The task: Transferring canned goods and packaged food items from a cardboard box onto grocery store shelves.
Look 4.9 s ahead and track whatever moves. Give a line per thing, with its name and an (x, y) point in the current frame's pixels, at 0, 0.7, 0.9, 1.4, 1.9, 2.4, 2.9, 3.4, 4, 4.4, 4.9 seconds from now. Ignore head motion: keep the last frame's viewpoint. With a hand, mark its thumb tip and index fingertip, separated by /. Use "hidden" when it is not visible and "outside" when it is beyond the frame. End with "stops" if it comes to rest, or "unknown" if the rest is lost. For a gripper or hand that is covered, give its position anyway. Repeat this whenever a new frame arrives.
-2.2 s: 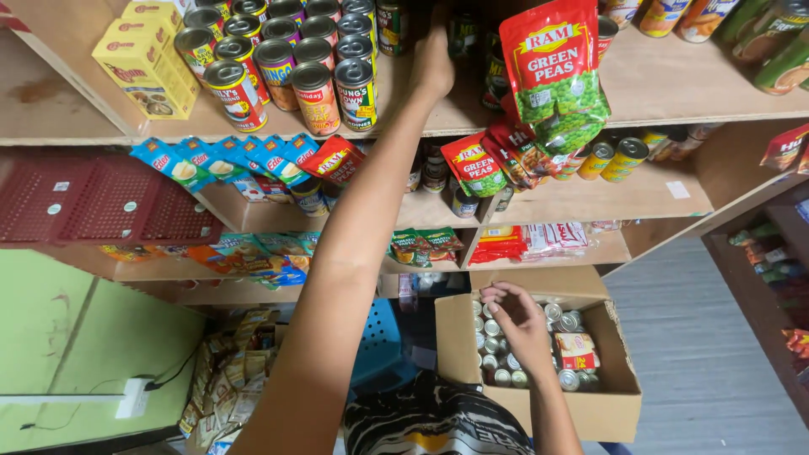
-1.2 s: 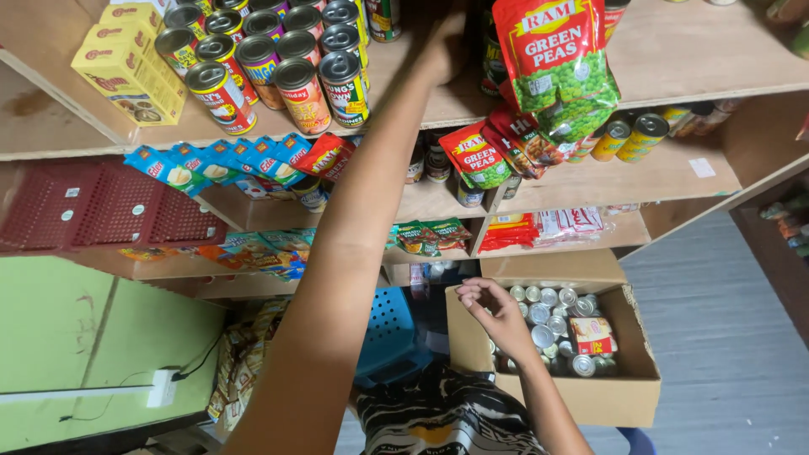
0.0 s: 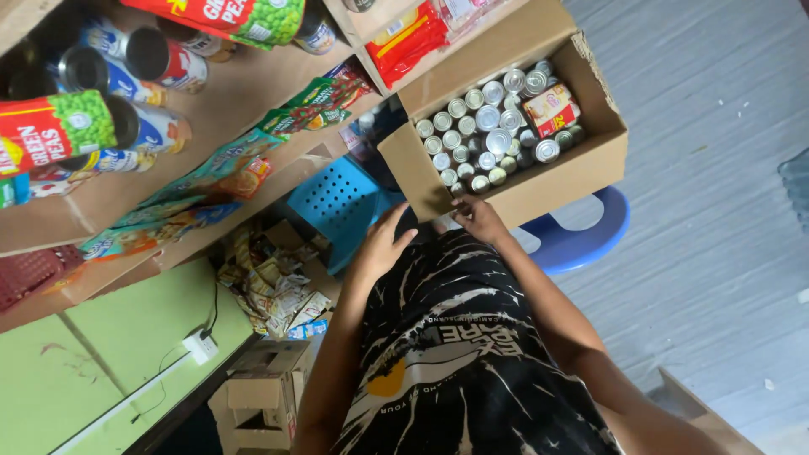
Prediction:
green and yellow Young's Town sardine can: hidden hidden hidden (448, 167) (469, 156) (444, 195) (385, 247) (362, 218) (172, 201) hidden outside
left hand: (415, 231)/(404, 202) (413, 222)/(405, 195) (404, 226)/(396, 198) (389, 237)/(380, 215) (412, 223)/(404, 201) (435, 191)/(434, 159) (364, 244)/(363, 239) (372, 267)/(313, 205) (235, 235)/(89, 166) unknown
right hand: (455, 216)/(452, 203) (443, 175)/(456, 157) (441, 174)/(455, 153) (445, 175)/(453, 153) (478, 162)/(482, 142) (458, 172)/(440, 153) (389, 211)/(367, 218) (371, 205)/(360, 185) (369, 214)/(342, 177) (375, 211)/(352, 183) (379, 213)/(360, 187)

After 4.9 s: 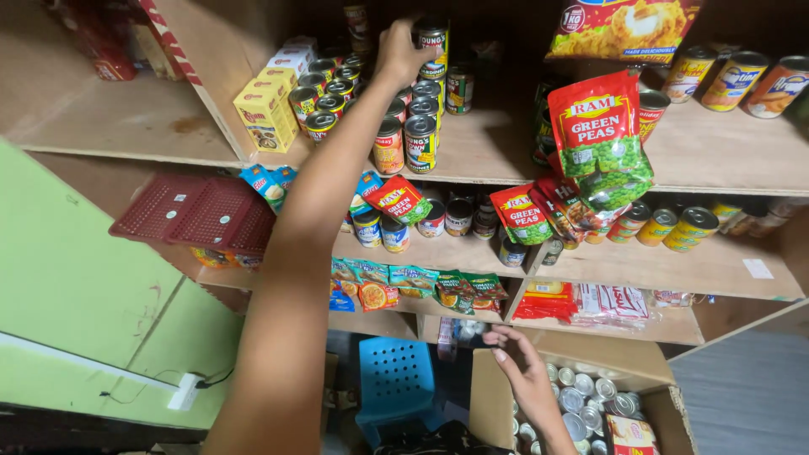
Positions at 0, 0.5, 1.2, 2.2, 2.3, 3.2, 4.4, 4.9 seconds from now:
green and yellow Young's Town sardine can: hidden hidden hidden hidden hidden (547, 420) (492, 373) (464, 375)
left hand: (437, 50)/(426, 17) (444, 50)/(431, 19) (486, 288)/(487, 234) (485, 391)/(487, 359) (486, 389)/(489, 359) (482, 388)/(482, 361) (494, 369)/(499, 345) (461, 349)/(460, 347)
right hand: (498, 351)/(495, 330) (497, 351)/(494, 329) (493, 351)/(503, 321) (513, 411)/(519, 403) (519, 416)/(525, 410) (536, 413)/(562, 427) (501, 372)/(494, 354) (475, 361)/(466, 344)

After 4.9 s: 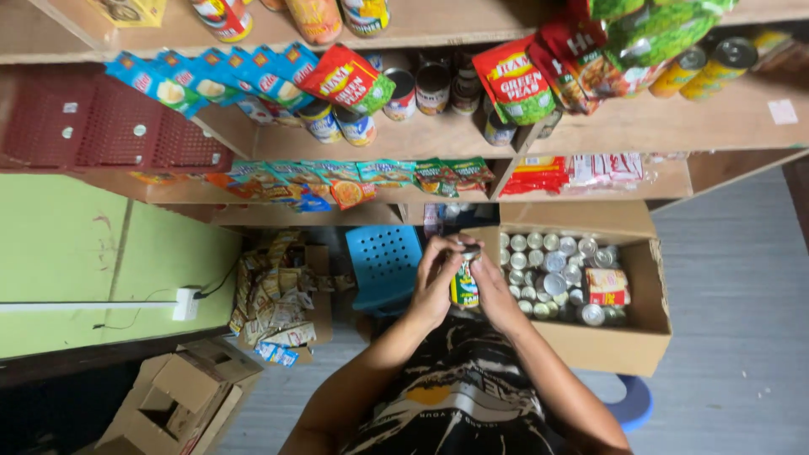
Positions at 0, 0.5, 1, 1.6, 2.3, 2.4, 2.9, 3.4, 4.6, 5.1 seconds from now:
green and yellow Young's Town sardine can: (465, 279) (478, 281) (480, 280) (491, 252) (478, 250) (473, 251) (399, 49) outside outside outside
left hand: (462, 257)/(460, 253) (457, 242)/(469, 256) (477, 259)/(477, 257) (458, 247)/(461, 238) (473, 261)/(463, 222) (471, 260)/(456, 218) (415, 78)/outside outside outside (444, 113)/(407, 34)
right hand: (475, 262)/(463, 242) (496, 264)/(473, 253) (495, 264)/(472, 255) (477, 268)/(515, 232) (477, 272)/(491, 234) (475, 276)/(488, 236) (486, 270)/(493, 238) (480, 273)/(483, 245) (478, 275)/(479, 250) (484, 265)/(488, 240)

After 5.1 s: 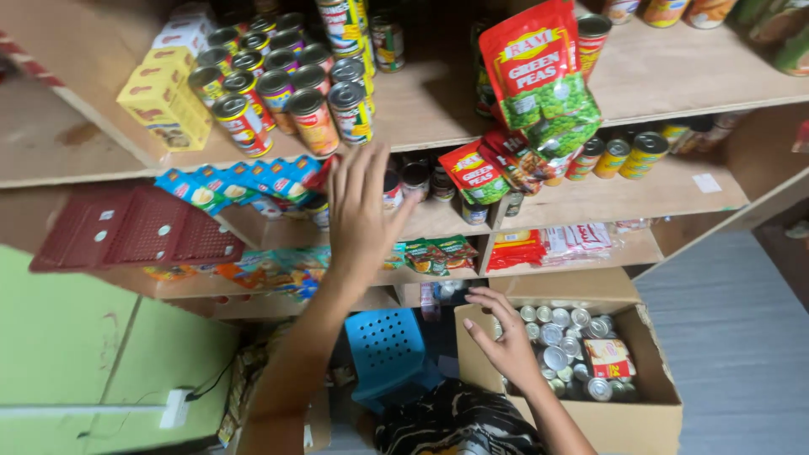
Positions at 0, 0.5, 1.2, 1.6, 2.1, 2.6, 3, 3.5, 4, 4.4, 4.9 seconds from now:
red and white milk can: (554, 358) (554, 358) (554, 358) (554, 358) (545, 351) (547, 355) (542, 351) (411, 335) (322, 325) (305, 325) (313, 329)
left hand: (415, 195)/(383, 144) (449, 299)/(431, 259) (481, 354)/(473, 318) (481, 361)/(475, 327) (485, 350)/(482, 320) (467, 355)/(461, 329) (464, 360)/(461, 331) (416, 346)/(405, 295) (313, 318)/(313, 302) (280, 310)/(299, 304) (286, 313)/(301, 302)
right hand: (466, 324)/(467, 300) (467, 325)/(469, 303) (492, 363)/(496, 345) (513, 366)/(518, 354) (531, 356)/(560, 350) (534, 344)/(566, 356) (545, 353)/(558, 349) (418, 327)/(418, 320) (330, 333)/(338, 310) (298, 340)/(314, 310) (313, 342)/(328, 318)

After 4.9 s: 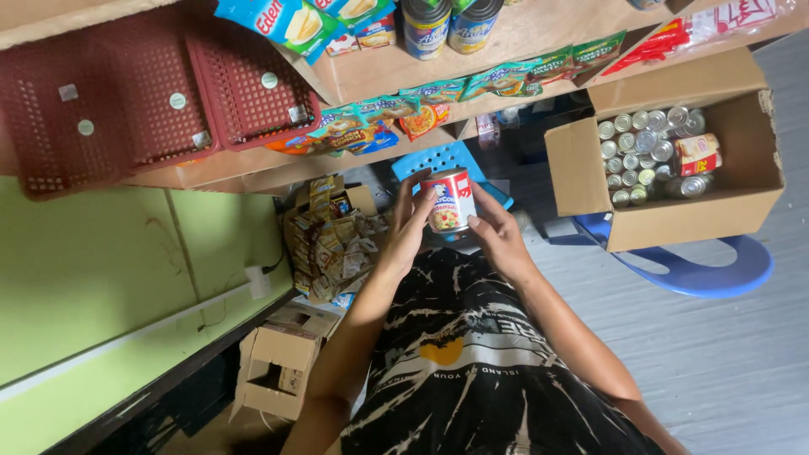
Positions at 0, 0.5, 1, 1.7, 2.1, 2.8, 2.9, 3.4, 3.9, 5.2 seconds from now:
red and white milk can: (449, 201) (445, 191) (498, 129) (515, 18) (509, 18) (511, 18) (512, 19) (517, 14) (515, 11) outside
left hand: (430, 192)/(429, 171) (455, 217)/(423, 165) (478, 185)/(453, 133) (445, 193)/(437, 167) (457, 196)/(450, 169) (454, 193)/(447, 168) (454, 193)/(447, 168) (452, 191)/(445, 167) (456, 190)/(448, 164) (672, 188)/(670, 174)
right hand: (468, 221)/(468, 184) (458, 225)/(473, 177) (475, 158)/(520, 110) (491, 31)/outside (492, 22)/outside (488, 26)/outside (489, 27)/outside (507, 22)/outside (508, 33)/outside (652, 184)/(660, 182)

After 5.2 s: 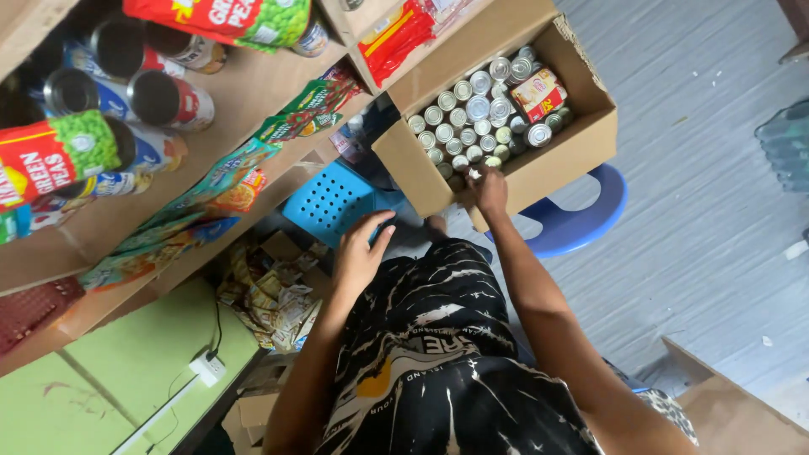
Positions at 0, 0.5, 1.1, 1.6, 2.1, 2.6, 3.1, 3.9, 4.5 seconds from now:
purple and orange Bingo can: hidden hidden hidden (461, 159) (424, 197) (340, 229) (247, 289) outside outside
left hand: (392, 228)/(390, 213) (405, 207)/(401, 194) (402, 214)/(397, 202) (409, 208)/(404, 194) (433, 220)/(414, 176) (342, 242)/(312, 219) (272, 295)/(212, 270) outside outside
right hand: (464, 173)/(473, 166) (471, 181)/(478, 166) (470, 170)/(474, 166) (462, 169)/(474, 154) (437, 186)/(432, 170) (369, 250)/(352, 193) (326, 269)/(299, 213) (341, 262)/(316, 232) (336, 271)/(313, 244)

